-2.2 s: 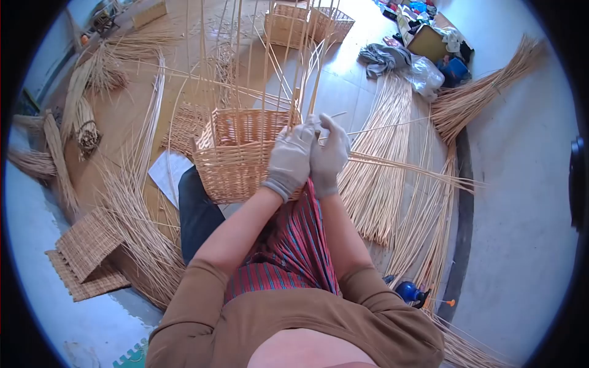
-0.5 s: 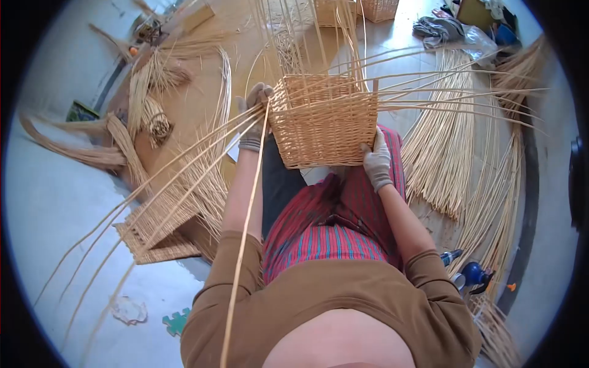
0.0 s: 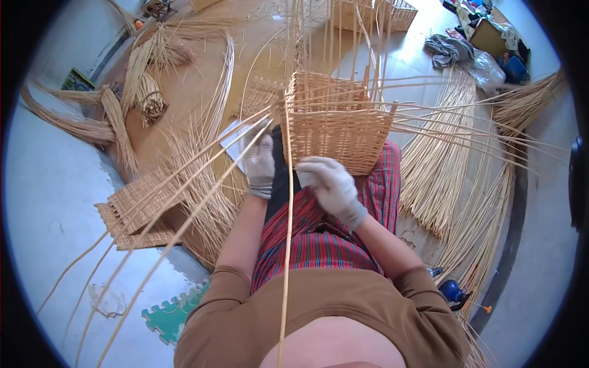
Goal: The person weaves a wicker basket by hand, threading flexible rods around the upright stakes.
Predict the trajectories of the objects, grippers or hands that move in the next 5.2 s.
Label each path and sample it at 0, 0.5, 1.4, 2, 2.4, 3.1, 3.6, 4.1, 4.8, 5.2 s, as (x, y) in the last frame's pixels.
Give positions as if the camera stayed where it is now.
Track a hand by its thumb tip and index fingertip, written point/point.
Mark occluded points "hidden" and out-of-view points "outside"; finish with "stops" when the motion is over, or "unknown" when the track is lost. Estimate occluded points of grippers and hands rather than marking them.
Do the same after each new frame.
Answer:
unfinished wicker basket with long rods: (337, 125) (333, 122) (322, 119) (326, 120) (323, 120) (329, 127) (327, 125) (325, 121) stops
left hand: (268, 136)/(266, 124) (257, 107)/(255, 92) (302, 113)/(280, 93) (297, 108)/(283, 94) (291, 106)/(265, 95) (323, 102)/(320, 117) (328, 83)/(308, 75) (366, 102)/(357, 108) (368, 129)/(382, 99) (325, 108)/(328, 105)
right hand: (309, 179)/(302, 167) (283, 208)/(294, 200) (357, 107)/(355, 102) (285, 48)/(288, 25) (376, 109)/(376, 101) (337, 49)/(332, 18) (388, 120)/(385, 118) (433, 60)/(441, 50) (426, 110)/(434, 85) (375, 107)/(388, 85)

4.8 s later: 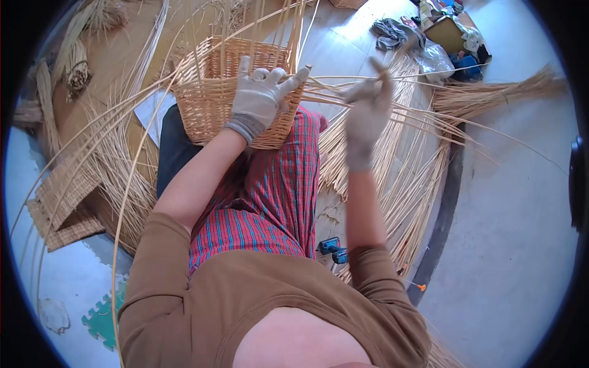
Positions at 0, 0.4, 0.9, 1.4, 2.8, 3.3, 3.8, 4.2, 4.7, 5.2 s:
unfinished wicker basket with long rods: (236, 94) (237, 92) (248, 87) (242, 81) (256, 86) (259, 85) (258, 81) (254, 89) (249, 75) (250, 80)
left hand: (284, 103)/(305, 70) (234, 78)/(239, 74) (213, 101)/(204, 85) (194, 97)/(186, 70) (202, 93)/(195, 69) (201, 91)/(196, 72) (201, 91)/(193, 66) (201, 92)/(192, 69) (218, 86)/(212, 63) (231, 60)/(228, 69)
right hand: (356, 88)/(372, 61) (295, 79)/(316, 55) (309, 65)/(317, 70) (284, 43)/(300, 32) (207, 41)/(213, 34) (216, 39)/(238, 31) (220, 16)/(216, 23) outside (286, 57)/(263, 65) (276, 52)/(285, 43)

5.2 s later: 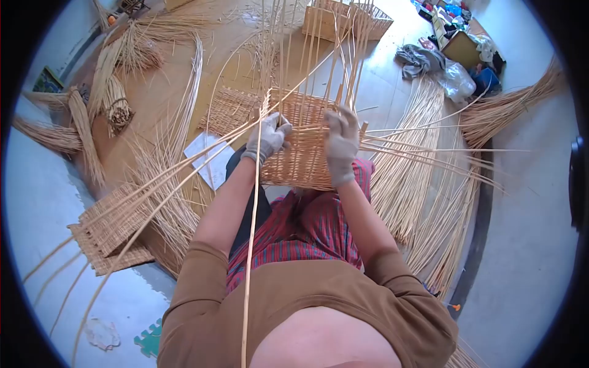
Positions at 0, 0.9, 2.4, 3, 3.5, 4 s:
unfinished wicker basket with long rods: (307, 140) (304, 139) (297, 142) (301, 137) (293, 140) (298, 138)
left hand: (290, 122)/(287, 129) (303, 110)/(299, 97) (242, 141)/(241, 141) (263, 140)/(264, 124) (278, 134)/(262, 123) (275, 123)/(263, 114)
right hand: (330, 118)/(336, 108) (377, 132)/(381, 129) (323, 143)/(320, 132) (290, 173)/(289, 173) (335, 141)/(334, 137) (291, 74)/(310, 45)

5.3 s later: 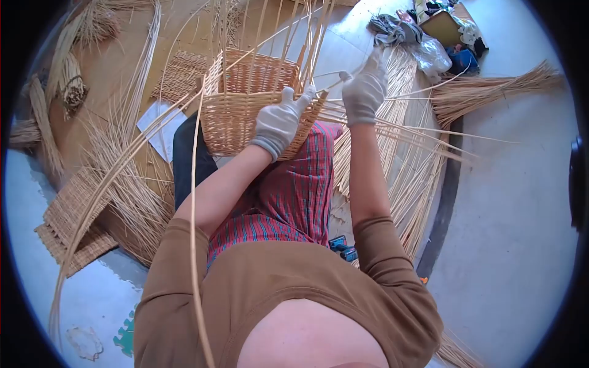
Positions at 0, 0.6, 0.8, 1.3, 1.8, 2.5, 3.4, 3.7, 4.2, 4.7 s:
left hand: (293, 118)/(305, 94) (208, 121)/(200, 103) (210, 117)/(199, 90) (208, 119)/(198, 91) (209, 118)/(197, 98) (234, 88)/(230, 90) (284, 91)/(280, 84) (286, 87)/(276, 96) (193, 103)/(187, 100) (198, 106)/(208, 81)
right hand: (351, 69)/(370, 58) (221, 133)/(203, 112) (218, 42)/(243, 51) (216, 33)/(231, 19) (311, 85)/(294, 87) (272, 60)/(271, 43) (340, 77)/(347, 65) (357, 101)/(365, 89) (291, 107)/(308, 82) (188, 173)/(194, 166)

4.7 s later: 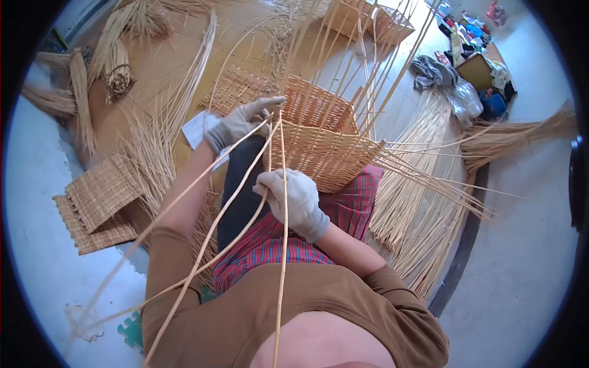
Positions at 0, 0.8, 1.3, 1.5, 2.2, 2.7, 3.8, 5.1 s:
left hand: (271, 129)/(281, 106) (299, 126)/(283, 111) (291, 117)/(284, 110) (291, 113)/(283, 103) (327, 124)/(322, 124) (347, 150)/(371, 133) (346, 157)/(351, 140) (323, 124)/(307, 119)
right hand: (256, 189)/(263, 184) (336, 161)/(335, 158) (333, 67)/(369, 43) (370, 137)/(378, 128) (390, 121)/(400, 108) (436, 127)/(435, 120) (379, 126)/(388, 123) (385, 141)/(382, 136)

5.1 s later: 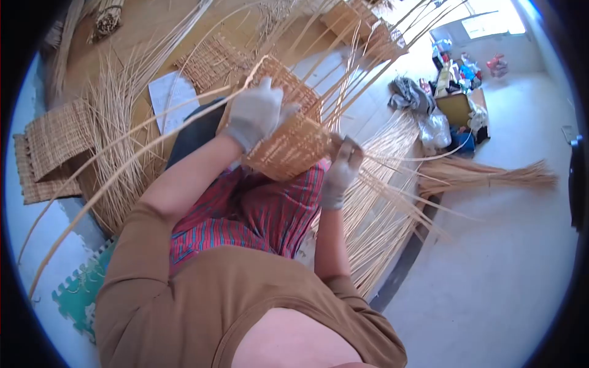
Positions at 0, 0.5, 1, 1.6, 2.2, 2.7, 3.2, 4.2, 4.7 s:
unfinished wicker basket with long rods: (280, 121) (284, 123) (286, 124) (296, 120) (283, 119) (285, 120) (292, 125) (301, 123) (295, 114)
left hand: (290, 109)/(275, 100) (310, 116)/(309, 109) (319, 120)/(318, 116) (244, 95)/(259, 74) (262, 100)/(258, 85) (249, 105)/(249, 91) (307, 114)/(292, 116) (252, 101)/(245, 88) (246, 77)/(252, 75)
right hand: (349, 142)/(348, 137) (355, 138)/(358, 131) (359, 165)/(361, 156) (207, 154)/(215, 143) (320, 90)/(332, 79) (330, 133)/(335, 130) (353, 95)/(360, 82) (219, 122)/(215, 103) (222, 19)/(221, 12)

